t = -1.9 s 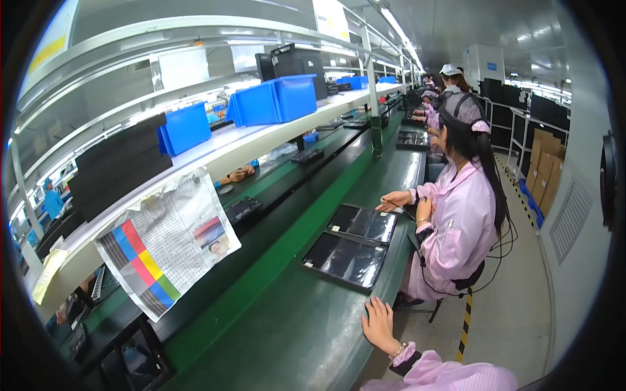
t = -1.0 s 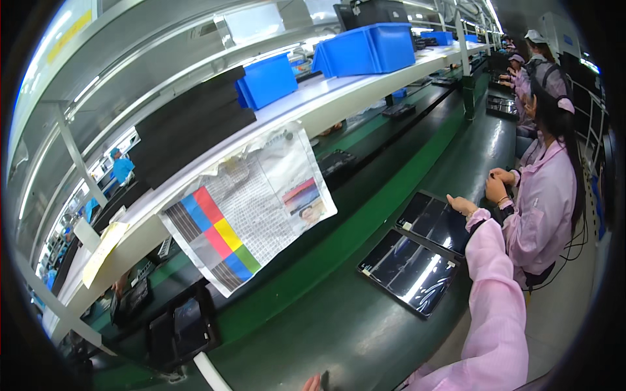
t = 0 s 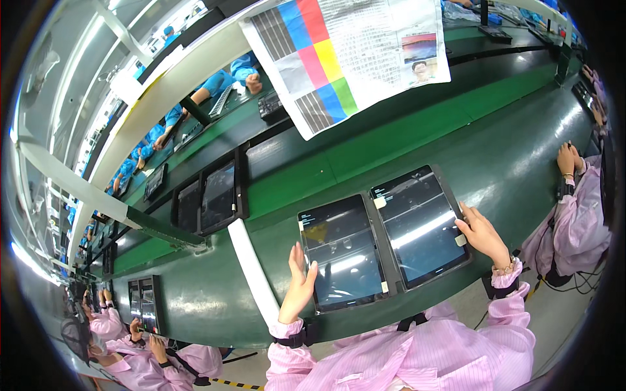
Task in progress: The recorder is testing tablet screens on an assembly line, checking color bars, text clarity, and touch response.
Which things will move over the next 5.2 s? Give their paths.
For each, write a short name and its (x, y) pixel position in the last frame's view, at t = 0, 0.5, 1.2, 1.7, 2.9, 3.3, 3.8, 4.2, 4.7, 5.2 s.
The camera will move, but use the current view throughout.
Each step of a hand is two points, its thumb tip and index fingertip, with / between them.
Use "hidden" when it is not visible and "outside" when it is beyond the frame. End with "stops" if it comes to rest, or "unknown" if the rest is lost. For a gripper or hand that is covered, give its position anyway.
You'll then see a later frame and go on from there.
black tablet tray: (381, 241) (377, 242) (380, 241) (383, 241) (382, 273) stops
black tablet: (341, 252) (344, 252) (343, 251) (345, 254) (343, 254) (337, 252) (338, 249) (389, 212) (385, 237) (370, 156)
left hand: (316, 264)/(300, 246) (310, 253)/(293, 233) (308, 257)/(297, 237) (306, 263)/(296, 245) (315, 257)/(298, 236) (302, 276)/(302, 262) (297, 288)/(304, 274) (337, 285)/(350, 264) (332, 283)/(336, 264) (310, 222)/(320, 196)
right hand: (460, 223)/(464, 204) (458, 232)/(468, 206) (457, 233)/(469, 205) (445, 230)/(450, 204) (409, 272)/(408, 247) (377, 283)/(382, 254) (392, 259)/(392, 237) (431, 216)/(433, 185) (429, 219)/(417, 210) (449, 161)/(418, 166)

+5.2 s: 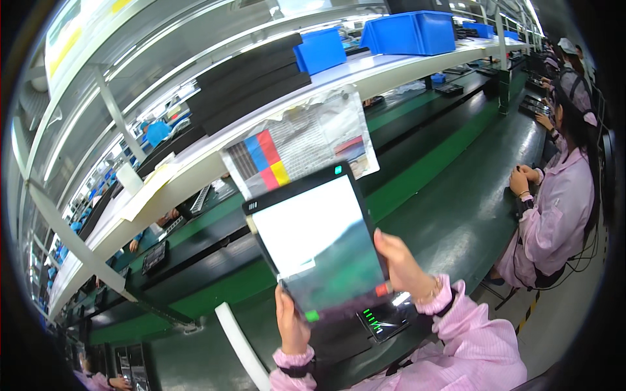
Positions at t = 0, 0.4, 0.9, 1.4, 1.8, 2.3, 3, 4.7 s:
black tablet: (318, 242) (310, 211) (314, 214) (331, 261) (334, 268) (313, 243) (306, 239) (320, 308)
left hand: (280, 296)/(286, 277) (313, 278)/(295, 251) (311, 282)/(297, 257) (296, 275)/(295, 265) (295, 286)/(293, 273) (306, 315)/(294, 304) (306, 320)/(299, 300) (279, 321)/(286, 316)
right hand: (376, 234)/(354, 243) (359, 195)/(340, 204) (365, 200)/(346, 209) (394, 243)/(371, 250) (400, 251)/(377, 257) (377, 236)/(355, 239) (371, 229)/(347, 236) (369, 286)/(353, 293)

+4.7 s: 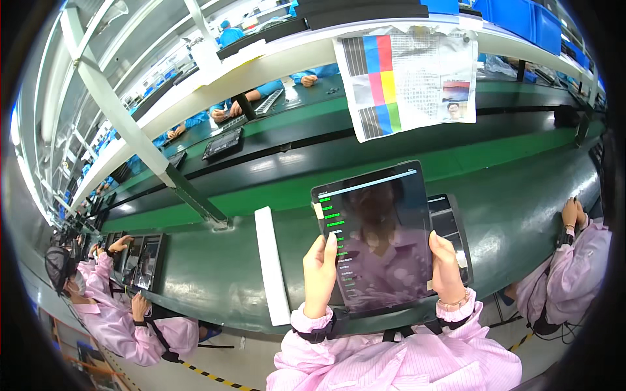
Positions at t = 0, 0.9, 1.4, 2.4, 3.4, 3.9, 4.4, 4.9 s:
black tablet tray: (430, 256) (430, 256) (430, 256) (430, 256) (397, 237) (402, 226) (330, 172) (273, 167)
black tablet: (376, 238) (351, 256) (351, 256) (351, 256) (357, 250) (354, 237) (299, 161) (248, 173)
black tablet: (445, 225) (445, 225) (445, 225) (445, 225) (430, 229) (444, 231) (351, 172) (297, 162)
long white strip: (271, 267) (294, 257) (389, 250) (391, 251) (488, 227) (470, 239) (394, 176) (415, 171)
left hand: (334, 237)/(341, 234) (309, 297)/(305, 278) (340, 299)/(324, 277) (320, 296)/(311, 287) (334, 305)/(312, 284) (328, 303)/(310, 274) (273, 218)/(257, 203) (282, 203)/(271, 186)
right hand: (433, 232)/(414, 234) (379, 261)/(390, 232) (402, 270)/(399, 244) (404, 270)/(400, 248) (499, 255)/(492, 238) (457, 284)/(460, 261) (382, 191)/(385, 177) (409, 175)/(407, 160)

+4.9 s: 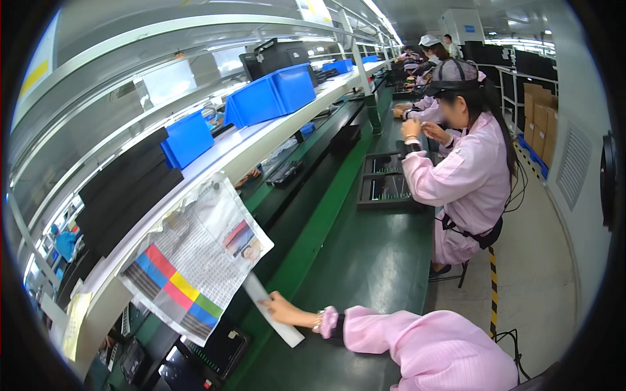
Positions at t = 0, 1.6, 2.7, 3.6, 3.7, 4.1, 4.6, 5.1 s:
long white strip: (270, 309) (316, 376) (294, 373) (288, 377) (286, 378) (288, 377) (278, 376) (297, 367)
right hand: (269, 313)/(258, 304) (341, 382)/(324, 380) (318, 373)/(301, 373) (306, 375)/(291, 375) (304, 375)/(286, 368) (302, 373)/(291, 377) (302, 375)/(293, 380) (312, 364)/(307, 367)

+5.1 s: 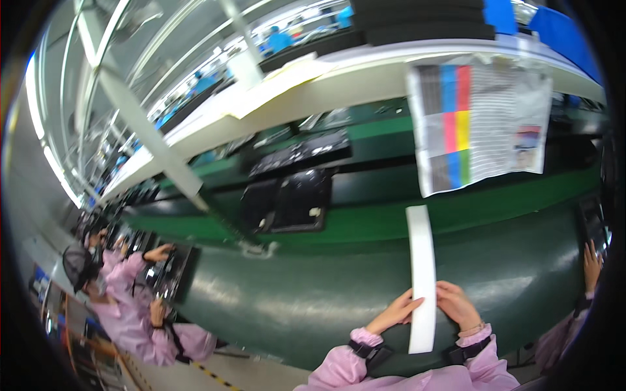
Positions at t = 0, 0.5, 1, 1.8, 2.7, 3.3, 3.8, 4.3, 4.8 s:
long white strip: (424, 279) (424, 281) (426, 281) (424, 281) (415, 261) (416, 259) (416, 255) (415, 254) (416, 259)
left hand: (421, 300)/(423, 291) (423, 301)/(426, 288) (424, 302)/(428, 290) (423, 301)/(427, 289) (404, 299)/(407, 293) stops
right hand: (436, 289)/(428, 287) (438, 289)/(434, 291) (439, 289)/(436, 291) (438, 289)/(434, 290) (427, 293)/(421, 295) stops

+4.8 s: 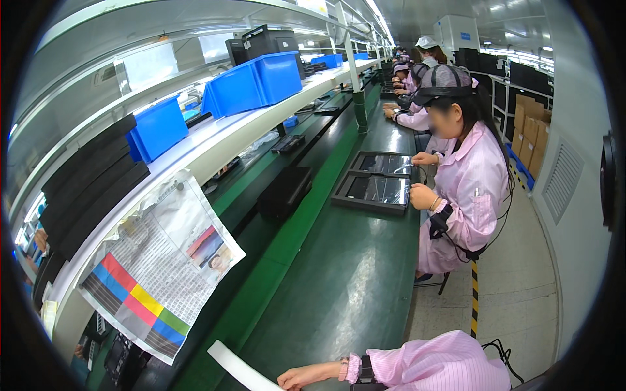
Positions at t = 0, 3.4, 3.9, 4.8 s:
long white strip: (249, 376) (242, 375) (256, 383) outside
left hand: outside outside outside (320, 387)/(307, 382)
right hand: (285, 387)/outside (281, 388)/outside (277, 390)/outside (376, 261)/(377, 261)

